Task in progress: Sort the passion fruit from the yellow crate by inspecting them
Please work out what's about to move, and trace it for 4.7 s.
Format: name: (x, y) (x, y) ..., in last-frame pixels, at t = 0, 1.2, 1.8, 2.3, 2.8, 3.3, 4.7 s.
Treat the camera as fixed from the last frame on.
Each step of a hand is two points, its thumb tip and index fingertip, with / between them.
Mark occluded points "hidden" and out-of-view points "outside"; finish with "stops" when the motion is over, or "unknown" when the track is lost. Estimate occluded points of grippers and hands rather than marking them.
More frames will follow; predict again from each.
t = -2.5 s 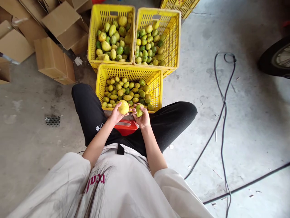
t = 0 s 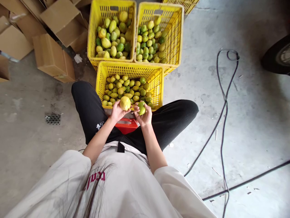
left hand: (120, 100)/(128, 97) (120, 99)/(126, 97) (124, 98)/(128, 96) (124, 100)/(127, 94) (123, 99)/(127, 94) (129, 102)/(127, 99) (123, 99)/(126, 96)
right hand: (142, 102)/(142, 101) (143, 104)/(142, 101) (138, 104)/(135, 101) (137, 104)/(138, 99) (139, 104)/(137, 100) (134, 107)/(137, 101) (137, 101)/(136, 102)

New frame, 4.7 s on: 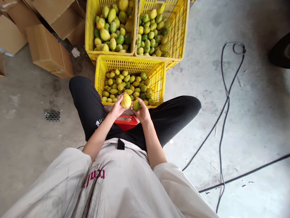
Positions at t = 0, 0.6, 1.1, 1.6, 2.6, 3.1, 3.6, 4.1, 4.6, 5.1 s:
round yellow fruit: (126, 101) (126, 103) (125, 101) (126, 104) (124, 104) (126, 100) (126, 104) (126, 103) (126, 109) (124, 101)
small green fruit: (137, 105) (137, 106) (139, 103) (136, 111) (137, 108) (137, 103) (138, 106) (138, 106) (136, 109) (139, 105)
left hand: (123, 95)/(126, 92) (127, 97)/(126, 96) (124, 95)/(126, 94) (130, 100)/(128, 97) (124, 97)/(125, 97) (123, 93)/(126, 95) (123, 95)/(128, 98) (129, 98)/(128, 97) (130, 101)/(128, 104) (124, 96)/(127, 95)
right hand: (137, 97)/(137, 98) (134, 100)/(137, 99) (141, 99)/(141, 98) (133, 104)/(135, 102) (136, 99)/(138, 100) (138, 99)/(139, 98) (137, 99)/(140, 98) (137, 98)/(138, 98) (132, 102)/(136, 103) (137, 98)/(139, 101)

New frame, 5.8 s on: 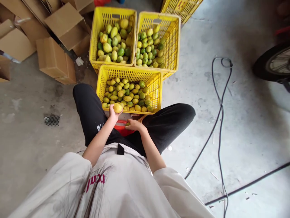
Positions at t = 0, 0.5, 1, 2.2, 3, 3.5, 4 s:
round yellow fruit: (117, 108) (117, 109) (108, 49) (109, 34) (109, 34) hidden hidden
left hand: (113, 103)/(115, 104) (113, 104)/(114, 106) (113, 49)/(106, 39) (129, 113)/(123, 114) (124, 106)/(120, 105) (122, 102)/(119, 99) (136, 103)/(136, 102)
right hand: (126, 128)/(126, 124) (142, 80)/(146, 67) (127, 111)/(125, 109) (128, 114)/(128, 114) (129, 117)/(129, 117) stops

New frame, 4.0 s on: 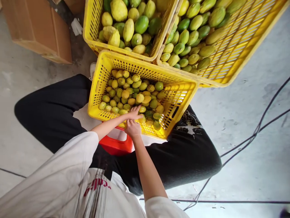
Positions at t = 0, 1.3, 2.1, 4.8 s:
left hand: (142, 110)/(142, 106) (116, 102)/(119, 104) (117, 99)/(118, 102) unknown

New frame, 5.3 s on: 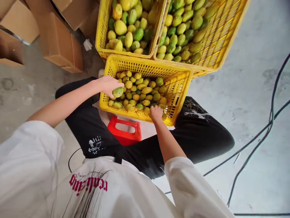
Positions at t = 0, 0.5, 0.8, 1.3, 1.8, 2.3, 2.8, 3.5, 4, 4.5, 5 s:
large bumpy green fruit: (118, 91) (133, 77) (138, 65) (144, 54) (146, 66) (150, 66) (147, 55) (145, 60) (146, 69) (141, 62) (141, 66)
small oval yellow fruit: hidden hidden (174, 74) (176, 59) (168, 73) (169, 71) (169, 61) (167, 66) (164, 76) (167, 69) (164, 70)
left hand: (115, 99)/(122, 89) (137, 68)/(143, 77) (140, 50)/(150, 62) (155, 32)/(159, 53) (148, 44)/(157, 58) (143, 40)/(161, 53) (137, 41)/(154, 40) (136, 45)/(155, 44) (142, 51)/(152, 57) (135, 47)/(147, 51) (136, 48)/(148, 56)
right hand: (145, 108)/(147, 110) (145, 105)/(153, 102) (168, 64)/(165, 70) (188, 43)/(165, 55) (171, 60)/(163, 66) (170, 61)/(165, 63) (180, 57)/(171, 55) (180, 60)/(168, 54) (164, 67)/(160, 68) (171, 60)/(165, 61) (174, 61)/(165, 60)

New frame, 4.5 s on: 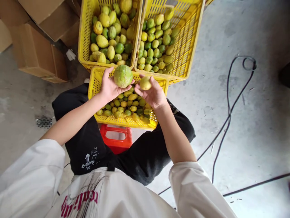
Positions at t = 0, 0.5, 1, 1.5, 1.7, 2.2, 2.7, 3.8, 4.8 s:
large bumpy green fruit: (123, 76) (124, 80) (125, 80) (125, 79) (127, 83) (128, 82) (127, 82) (130, 82) (126, 76)
left hand: (116, 64)/(128, 67) (117, 65)/(129, 71) (117, 69)/(130, 71) (115, 71)/(128, 71) (119, 72)/(133, 75) (119, 74)/(132, 74) (120, 68)/(132, 74) (121, 70)/(133, 72) (115, 68)/(130, 68)
right hand: (147, 76)/(143, 76) (149, 78)/(143, 76) (144, 82)/(144, 79) (150, 79)/(148, 77) (147, 78)/(145, 80) (153, 74)/(149, 75) (153, 72)/(149, 76) (158, 73)/(151, 74) (156, 74)/(148, 74)

